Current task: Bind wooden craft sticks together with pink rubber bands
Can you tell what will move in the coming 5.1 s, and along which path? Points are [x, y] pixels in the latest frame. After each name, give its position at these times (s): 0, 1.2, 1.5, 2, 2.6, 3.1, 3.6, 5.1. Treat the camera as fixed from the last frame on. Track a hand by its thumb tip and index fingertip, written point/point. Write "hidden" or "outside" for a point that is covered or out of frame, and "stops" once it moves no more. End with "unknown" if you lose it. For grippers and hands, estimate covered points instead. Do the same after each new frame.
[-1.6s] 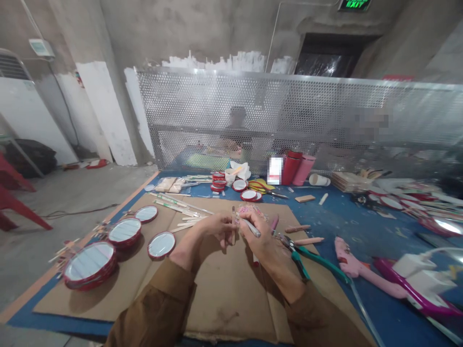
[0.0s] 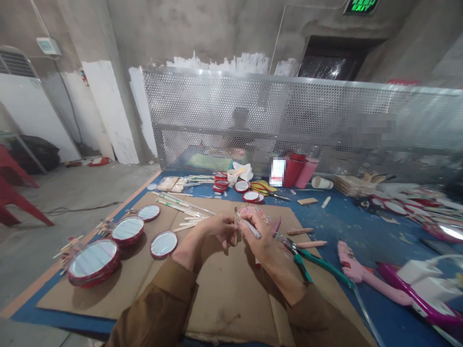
right hand: [242, 221]/[238, 223] [242, 220]/[238, 221] [242, 221]/[238, 221] [245, 219]/[241, 219] [244, 220]/[240, 219] [244, 220]/[241, 220] [249, 215]/[244, 213] [245, 218]/[241, 220]

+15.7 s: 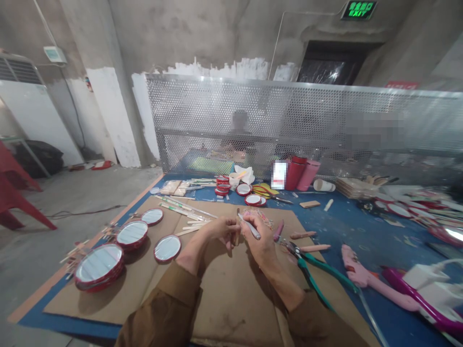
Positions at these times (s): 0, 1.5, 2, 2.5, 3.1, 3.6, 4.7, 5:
silver craft knife: [252, 228] [258, 230] [310, 255] [381, 289] [258, 228] [267, 228] stops
right hand: [243, 222]/[241, 224] [254, 219]/[251, 218] unknown

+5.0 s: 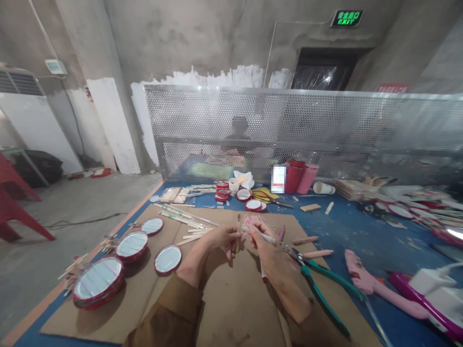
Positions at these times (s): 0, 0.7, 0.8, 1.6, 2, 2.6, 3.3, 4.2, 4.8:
silver craft knife: [267, 237] [267, 237] [267, 238] [257, 235] stops
right hand: [249, 223]/[251, 236] [246, 222]/[247, 231] [246, 222]/[246, 229] [242, 225]/[241, 226] [242, 224]/[241, 227] [241, 225]/[240, 228] [243, 224]/[243, 224] stops

